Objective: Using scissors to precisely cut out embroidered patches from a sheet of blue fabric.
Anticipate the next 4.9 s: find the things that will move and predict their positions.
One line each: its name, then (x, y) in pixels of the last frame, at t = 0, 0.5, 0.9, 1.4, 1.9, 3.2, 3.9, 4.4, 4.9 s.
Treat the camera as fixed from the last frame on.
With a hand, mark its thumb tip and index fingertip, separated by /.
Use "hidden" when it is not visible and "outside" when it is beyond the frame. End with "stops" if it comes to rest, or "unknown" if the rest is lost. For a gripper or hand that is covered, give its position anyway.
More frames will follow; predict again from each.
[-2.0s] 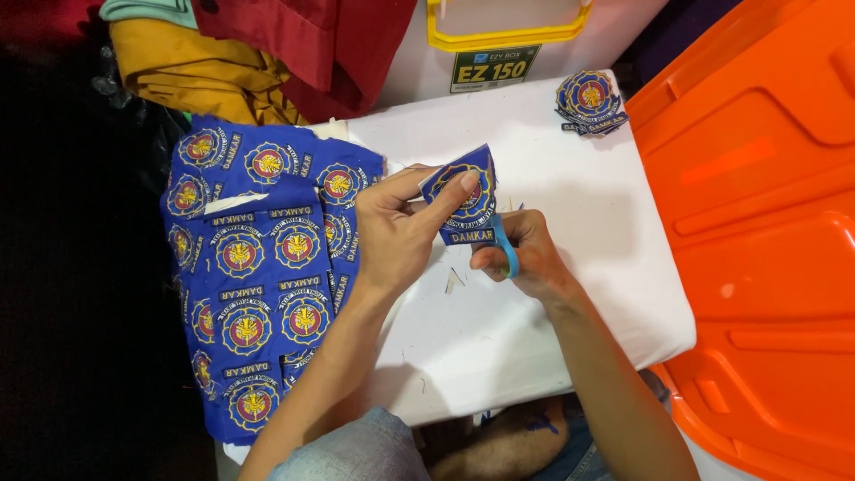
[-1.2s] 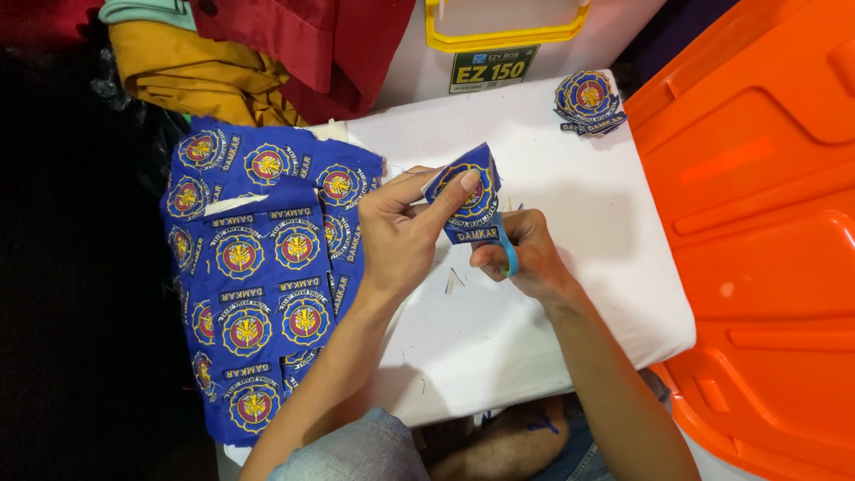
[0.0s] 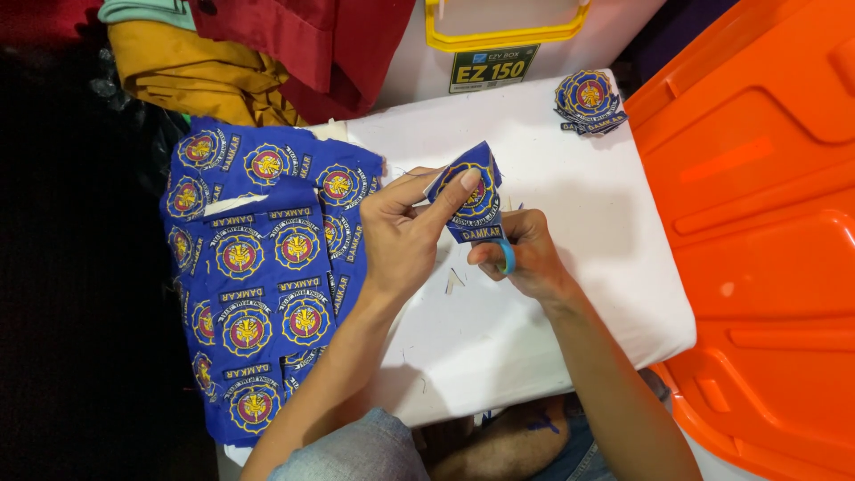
blue embroidered DAMKAR patch: (469, 195) (470, 197) (469, 197) (456, 200) (456, 201) (442, 165) stops
blue-handled scissors: (501, 227) (503, 227) (501, 227) (493, 222) (495, 219) (481, 223) stops
left hand: (471, 179)/(467, 167) (475, 182)/(469, 172) (472, 182)/(469, 172) (468, 185)/(455, 181) (479, 206)/(468, 186) (467, 182)/(441, 159) (470, 184)/(445, 159) stops
right hand: (469, 251)/(496, 264) (470, 246)/(501, 261) (467, 246)/(496, 261) (469, 259)/(489, 263) (467, 254)/(489, 260) (458, 263)/(479, 263) stops

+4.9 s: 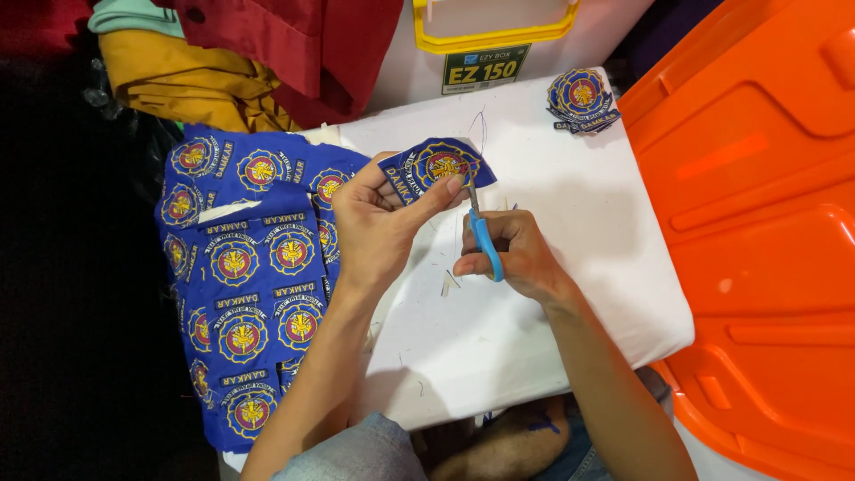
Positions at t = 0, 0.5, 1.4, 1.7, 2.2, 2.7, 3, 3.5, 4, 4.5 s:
left hand: (463, 184)/(439, 158) (462, 186)/(439, 160) (463, 188)/(440, 159) (459, 185)/(437, 159) (454, 186)/(430, 160) (453, 182)/(422, 151) (455, 184)/(425, 153) (455, 183)/(425, 153) (458, 182)/(429, 155) (458, 181)/(432, 155)

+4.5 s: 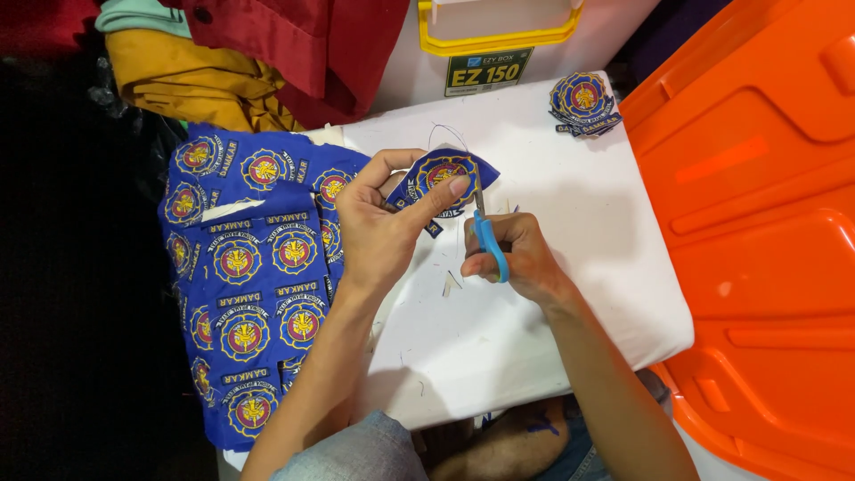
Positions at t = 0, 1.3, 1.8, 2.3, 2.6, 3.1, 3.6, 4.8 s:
left hand: (462, 182)/(436, 156) (450, 181)/(438, 182) (455, 180)/(447, 186) (453, 183)/(447, 196) (454, 183)/(449, 197) (454, 183)/(453, 193) stops

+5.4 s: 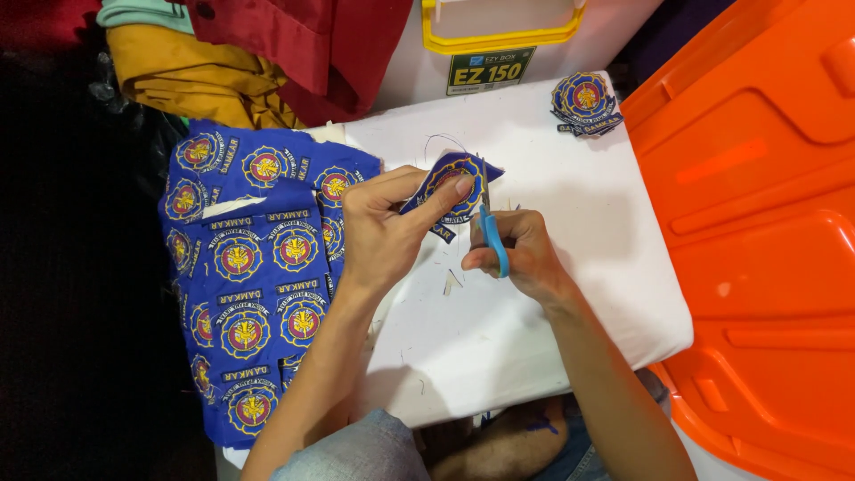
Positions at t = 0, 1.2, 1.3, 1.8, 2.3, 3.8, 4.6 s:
blue embroidered DAMKAR patch: (450, 190) (441, 195) (440, 196) (437, 197) (432, 199) (427, 202) (424, 202)
blue-handled scissors: (488, 218) (483, 223) (484, 223) (483, 225) (480, 227) stops
left hand: (459, 189)/(455, 191) (460, 191)/(452, 198) (461, 192)/(452, 196) (457, 193)/(449, 199) (455, 196)/(444, 207) (452, 205)/(433, 220) (454, 207)/(440, 213)
right hand: (462, 256)/(486, 265) (463, 267)/(486, 268) (463, 267)/(484, 269) (463, 269)/(484, 270) (461, 272)/(484, 274) (460, 280)/(478, 278) (459, 282)/(477, 280)

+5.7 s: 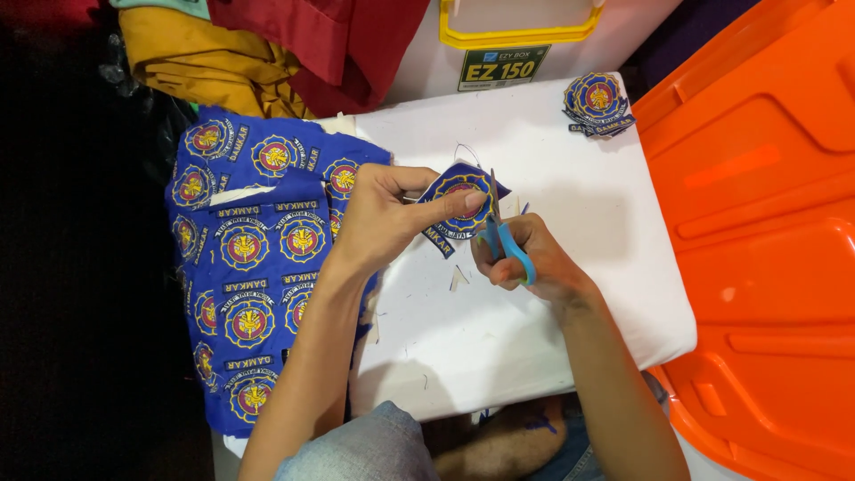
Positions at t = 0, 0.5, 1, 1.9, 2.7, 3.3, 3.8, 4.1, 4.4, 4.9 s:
blue embroidered DAMKAR patch: (458, 206) (461, 210) (465, 209) (462, 207) (457, 210) (451, 216) (448, 217) (446, 219) stops
right hand: (492, 274)/(503, 278) (490, 271)/(500, 275) (495, 269)/(501, 274) (485, 265)/(503, 272) (477, 267)/(480, 267) (473, 273)/(477, 266) (471, 272)/(484, 267) (469, 277)/(486, 272) stops

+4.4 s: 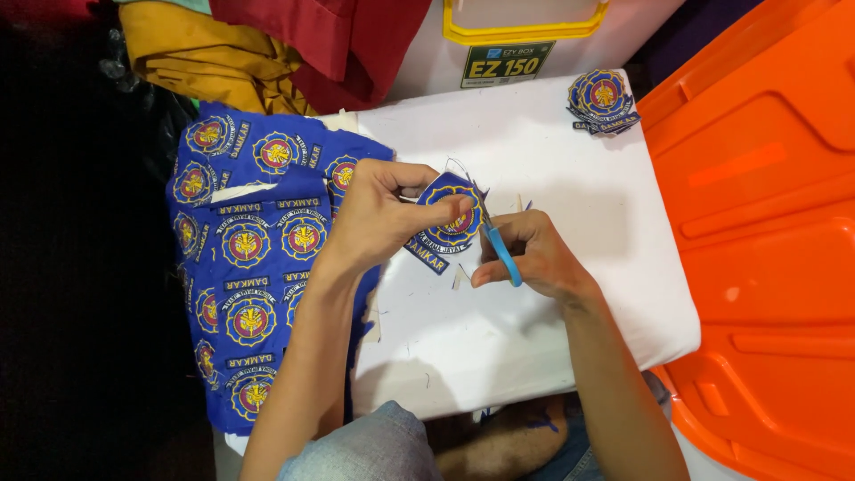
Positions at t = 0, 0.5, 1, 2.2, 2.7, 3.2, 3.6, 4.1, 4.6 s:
blue embroidered DAMKAR patch: (445, 219) (444, 218) (462, 186) (451, 192) (449, 195) (448, 196) (448, 195) (453, 195) (458, 197)
blue-handled scissors: (489, 230) (490, 229) (506, 214) (499, 218) (496, 222) stops
left hand: (473, 202)/(464, 198) (471, 204)/(464, 197) (486, 183)/(477, 177) (476, 189)/(465, 185) (474, 192)/(464, 188) (471, 197)/(462, 191) (469, 194)/(460, 189) (478, 192)/(469, 189) (487, 195)/(477, 189)
right hand: (469, 278)/(490, 271) (470, 277)/(492, 275) (476, 254)/(495, 257) (473, 261)/(492, 263) (472, 266)/(496, 267) (473, 272)/(495, 269) (474, 269)/(497, 269) (478, 268)/(494, 268) (480, 272)/(490, 266)

